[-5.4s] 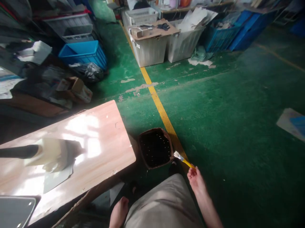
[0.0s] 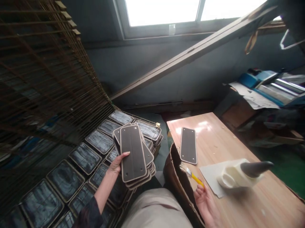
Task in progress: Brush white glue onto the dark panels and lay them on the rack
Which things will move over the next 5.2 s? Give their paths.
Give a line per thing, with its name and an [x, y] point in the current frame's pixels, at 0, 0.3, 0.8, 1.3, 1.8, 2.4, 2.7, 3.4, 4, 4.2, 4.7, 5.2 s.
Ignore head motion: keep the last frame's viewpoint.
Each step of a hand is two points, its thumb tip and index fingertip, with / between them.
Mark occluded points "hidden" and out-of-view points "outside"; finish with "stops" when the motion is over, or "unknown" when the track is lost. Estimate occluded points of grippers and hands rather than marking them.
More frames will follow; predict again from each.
yellow-handled glue brush: [193, 177] [204, 175] [232, 193] [236, 190] [234, 185] [234, 193] [242, 195] [239, 199] [239, 195] [232, 196] [172, 141] [139, 121]
stack of dark panels: [134, 157] [140, 144] [141, 141] stops
dark panel with tan border: [132, 152] [139, 140] [141, 136] [140, 137] [139, 136] [139, 136] [139, 136] [140, 136] [143, 135] [142, 137] [138, 137] [136, 138]
left hand: [129, 154]/[132, 153] [136, 141]/[138, 141] [139, 139]/[139, 138] [140, 143]/[137, 142] [140, 142]/[137, 141] [137, 148]/[132, 146] [137, 151]/[133, 149] [137, 153]/[133, 153] [138, 153]/[135, 151] [139, 155]/[136, 153] [136, 151]/[134, 154] [133, 151]/[132, 155]
right hand: [203, 184]/[202, 182] [213, 182]/[211, 182] [250, 209]/[243, 207] [239, 195]/[238, 190] [232, 187]/[231, 184] [235, 200]/[235, 195] [255, 206]/[251, 202] [250, 214]/[248, 212] [240, 203]/[239, 197] [231, 204]/[230, 197] [178, 142]/[177, 141] [141, 123]/[140, 122]

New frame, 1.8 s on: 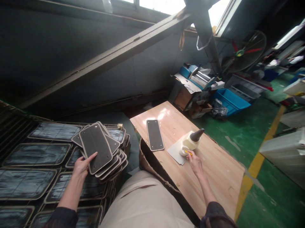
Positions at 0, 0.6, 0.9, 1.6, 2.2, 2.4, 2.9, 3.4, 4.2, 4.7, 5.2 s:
yellow-handled glue brush: [189, 153] [189, 158] [193, 157] [192, 160] [192, 158] [189, 161] [136, 140] [88, 130] [97, 145] [90, 151] [73, 135]
dark panel with tan border: [96, 148] [96, 148] [96, 148] [97, 147] [100, 146] [101, 147] [94, 150] [91, 152] stops
left hand: [98, 154]/[94, 154] [96, 163]/[89, 163] [98, 167]/[91, 167] [98, 170]/[91, 172] [99, 170]/[94, 169] [101, 171]/[96, 171] [94, 169]/[94, 173] [90, 171]/[91, 176] stops
right hand: [188, 154]/[187, 153] [190, 163]/[190, 159] [200, 160]/[198, 158] [199, 166]/[198, 165] [193, 163]/[192, 159] [189, 168]/[188, 163] [142, 139]/[142, 137] [90, 132]/[90, 131] [97, 146]/[98, 146] [90, 147]/[94, 148] [75, 136]/[76, 136]

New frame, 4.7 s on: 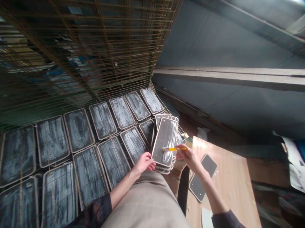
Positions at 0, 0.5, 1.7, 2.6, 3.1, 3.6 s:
yellow-handled glue brush: [174, 149] [170, 123] [175, 132] [171, 166] [170, 154] [183, 129]
right hand: [179, 149]/[176, 148] [172, 125]/[170, 123] [179, 133]/[177, 132] [175, 166]/[172, 164] [177, 153]/[175, 152] [188, 130]/[185, 130]

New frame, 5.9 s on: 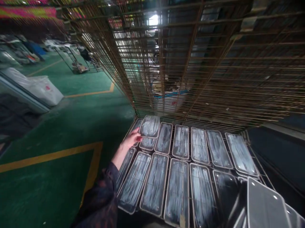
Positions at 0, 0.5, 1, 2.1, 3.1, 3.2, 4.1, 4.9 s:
dark panel with tan border: [150, 127] [136, 132] stops
dark panel with tan border: [267, 206] [267, 206] outside outside outside outside outside outside
left hand: [142, 135]/[143, 130] [127, 138]/[126, 137] unknown

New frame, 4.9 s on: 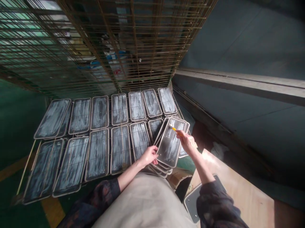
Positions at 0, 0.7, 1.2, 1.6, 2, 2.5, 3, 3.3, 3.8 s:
yellow-handled glue brush: [175, 130] [178, 154] [182, 126] [184, 141] [176, 146] [181, 169] [191, 150] [179, 164] [182, 159]
right hand: [178, 135]/[176, 132] [187, 152]/[182, 152] [186, 132]/[184, 129] [191, 143]/[187, 141] [181, 153]/[177, 149] [190, 174]/[186, 169] [197, 156]/[194, 153] [186, 167]/[182, 164] [191, 161]/[186, 159]

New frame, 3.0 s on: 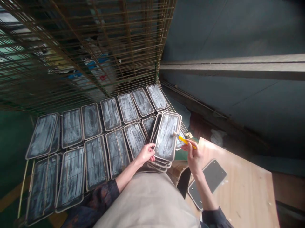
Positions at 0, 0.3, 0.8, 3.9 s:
yellow-handled glue brush: [184, 141] [174, 156] [177, 151] [210, 206]
dark panel with tan border: [168, 136] [168, 136] [168, 136] [51, 136]
left hand: [156, 152]/[156, 145] [157, 152]/[156, 146] [157, 151]/[155, 146] [89, 166]/[89, 167]
right hand: [189, 146]/[187, 143] [180, 158]/[177, 156] [184, 151]/[180, 150] [224, 225]/[218, 209]

